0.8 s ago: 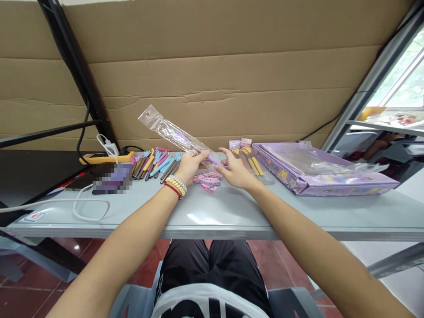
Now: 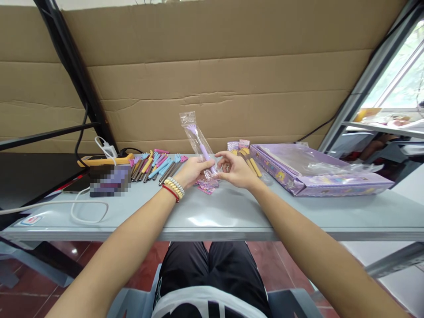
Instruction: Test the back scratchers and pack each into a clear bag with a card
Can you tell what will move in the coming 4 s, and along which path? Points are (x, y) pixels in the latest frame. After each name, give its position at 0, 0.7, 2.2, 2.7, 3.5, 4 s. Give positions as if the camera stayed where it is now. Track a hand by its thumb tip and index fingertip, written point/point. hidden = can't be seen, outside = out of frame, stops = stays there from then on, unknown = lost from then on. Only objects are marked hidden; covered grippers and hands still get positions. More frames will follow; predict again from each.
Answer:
purple back scratcher: (203, 148) (193, 145) (222, 140) (222, 143) (225, 146) (227, 144)
clear plastic bag: (199, 144) (190, 143) (224, 127) (226, 130) (230, 135) (232, 132)
left hand: (218, 161)/(214, 166) (209, 153)/(206, 158) (220, 179)/(225, 172) (218, 185)/(223, 172) (220, 177)/(216, 173) (220, 174)/(215, 169)
right hand: (213, 178)/(215, 158) (220, 182)/(208, 159) (212, 175)/(220, 171) (211, 176)/(217, 179) (212, 174)/(219, 176) (213, 174)/(218, 175)

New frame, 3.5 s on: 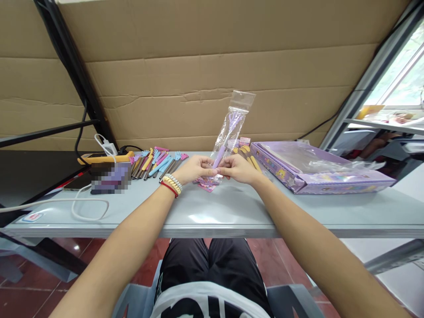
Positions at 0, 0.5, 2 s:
purple back scratcher: (226, 143) (228, 141) (207, 135)
clear plastic bag: (231, 133) (232, 130) (210, 126)
left hand: (221, 174)/(216, 170) (220, 171)/(215, 167) (200, 160)/(200, 158)
right hand: (212, 172)/(219, 174) (213, 171)/(219, 172) (211, 180)/(208, 177)

